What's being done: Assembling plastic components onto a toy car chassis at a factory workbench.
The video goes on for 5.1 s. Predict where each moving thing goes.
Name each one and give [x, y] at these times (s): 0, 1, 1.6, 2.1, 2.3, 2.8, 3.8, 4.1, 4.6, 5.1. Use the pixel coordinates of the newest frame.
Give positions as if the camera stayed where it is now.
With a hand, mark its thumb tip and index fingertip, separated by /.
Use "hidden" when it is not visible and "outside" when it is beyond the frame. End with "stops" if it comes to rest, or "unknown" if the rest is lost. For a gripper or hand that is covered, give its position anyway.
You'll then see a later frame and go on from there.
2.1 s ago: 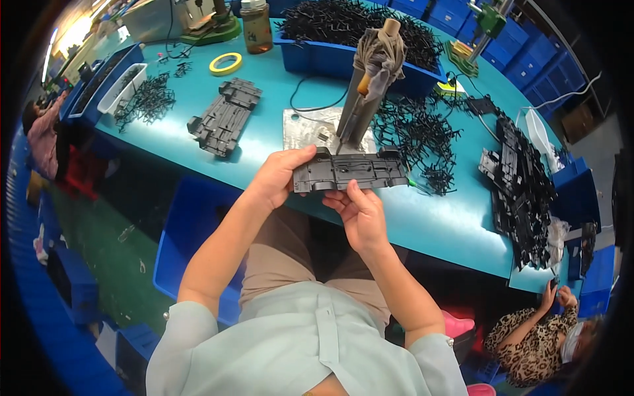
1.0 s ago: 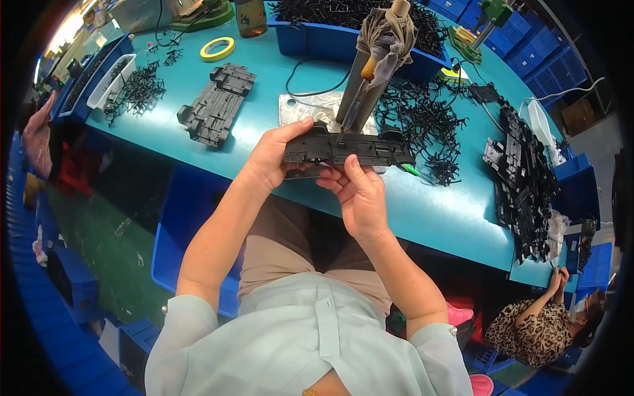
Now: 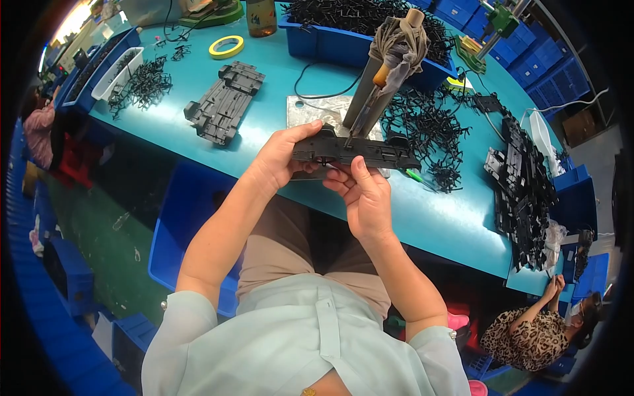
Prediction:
black plastic toy car chassis: [355, 152] [359, 153] [359, 146] [360, 145] [360, 145] [363, 146] [355, 145] [346, 143] [359, 182] [387, 207]
left hand: [318, 121]/[323, 135] [321, 121]/[328, 134] [322, 119]/[325, 134] [320, 118]/[323, 133] [320, 118]/[323, 133] [322, 117]/[323, 134] [312, 116]/[314, 132] [304, 117]/[312, 129] [316, 160]/[323, 168] [330, 203]/[337, 190]
right hand: [362, 157]/[344, 154] [364, 159]/[349, 164] [363, 151]/[351, 158] [363, 149]/[349, 157] [362, 148]/[349, 157] [364, 148]/[351, 157] [353, 145]/[338, 150] [347, 143]/[334, 150] [361, 193]/[350, 196] [366, 225]/[370, 214]

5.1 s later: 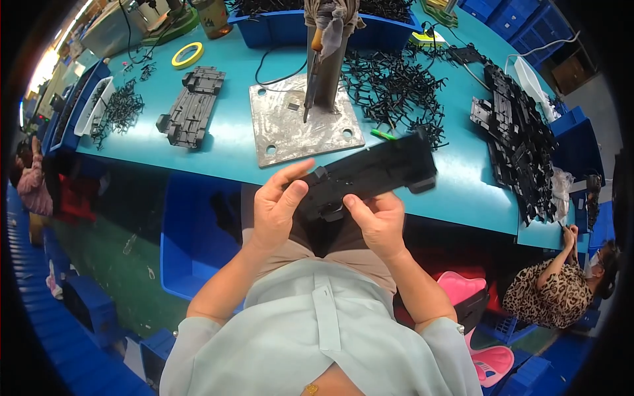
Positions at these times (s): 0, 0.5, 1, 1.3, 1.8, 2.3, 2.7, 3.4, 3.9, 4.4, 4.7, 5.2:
black plastic toy car chassis: [365, 175] [363, 174] [364, 180] [325, 230] [326, 240] [325, 249] [323, 251] [317, 245] [323, 220] [333, 222] [326, 213] [312, 190]
left hand: [302, 182]/[308, 168] [304, 184]/[313, 180] [295, 178]/[304, 170] [292, 174]/[310, 172] [315, 215]/[322, 204] [305, 221]/[309, 217] [306, 222]/[307, 222] [303, 211]/[304, 209] [304, 206]/[313, 194] [303, 181]/[316, 178] [298, 165]/[310, 166] [292, 133]/[302, 137]
right hand: [347, 199]/[349, 186] [352, 197]/[351, 187] [343, 201]/[346, 187] [340, 219]/[335, 204] [342, 212]/[343, 206] [340, 216]/[347, 220] [336, 219]/[343, 221] [331, 216]/[341, 200] [315, 228]/[328, 196] [353, 187]/[337, 179] [349, 173]/[340, 166] [345, 145]/[336, 146]

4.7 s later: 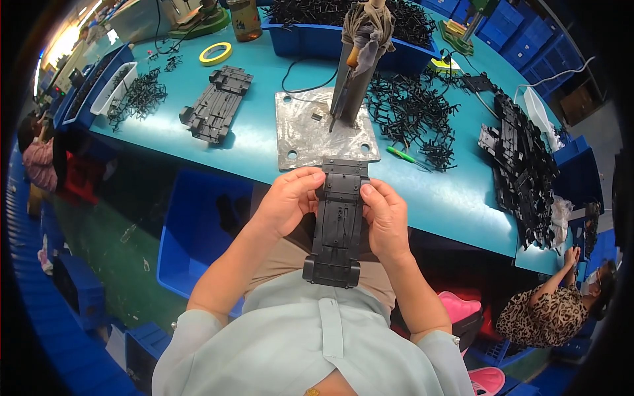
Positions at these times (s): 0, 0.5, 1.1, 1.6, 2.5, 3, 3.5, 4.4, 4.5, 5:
black plastic toy car chassis: [339, 221] [329, 199] [326, 194] [326, 193] [327, 193] [322, 194] [316, 192] stops
left hand: [318, 172]/[328, 175] [315, 142]/[324, 147] [315, 133]/[323, 137] [315, 130]/[322, 136] [319, 126]/[324, 136] [299, 135]/[309, 141] [291, 131]/[301, 138] stops
right hand: [365, 185]/[356, 178] [364, 158]/[354, 159] [364, 150]/[355, 154] [365, 149]/[355, 153] [367, 148]/[357, 153] [354, 148]/[340, 150] [347, 144]/[332, 149] stops

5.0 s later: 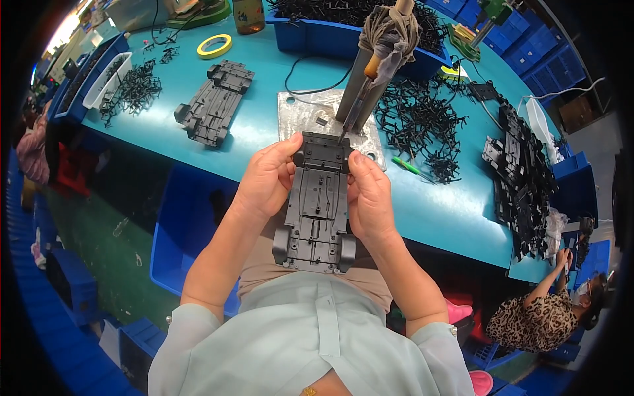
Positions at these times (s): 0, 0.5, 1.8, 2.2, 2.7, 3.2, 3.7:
black plastic toy car chassis: [319, 200] [317, 201] [320, 224] [326, 232] [240, 119] [216, 105] [217, 101]
left hand: [295, 134]/[304, 141] [296, 136]/[307, 142] [309, 176]/[309, 183] [315, 184]/[310, 198] [240, 71]/[236, 84] [217, 70]/[211, 69] [182, 98]/[183, 92]
right hand: [356, 153]/[342, 160] [357, 156]/[342, 161] [344, 184]/[338, 188] [346, 191]/[345, 201] [312, 216]/[303, 210] [467, 200]/[469, 194] [513, 227]/[530, 211]

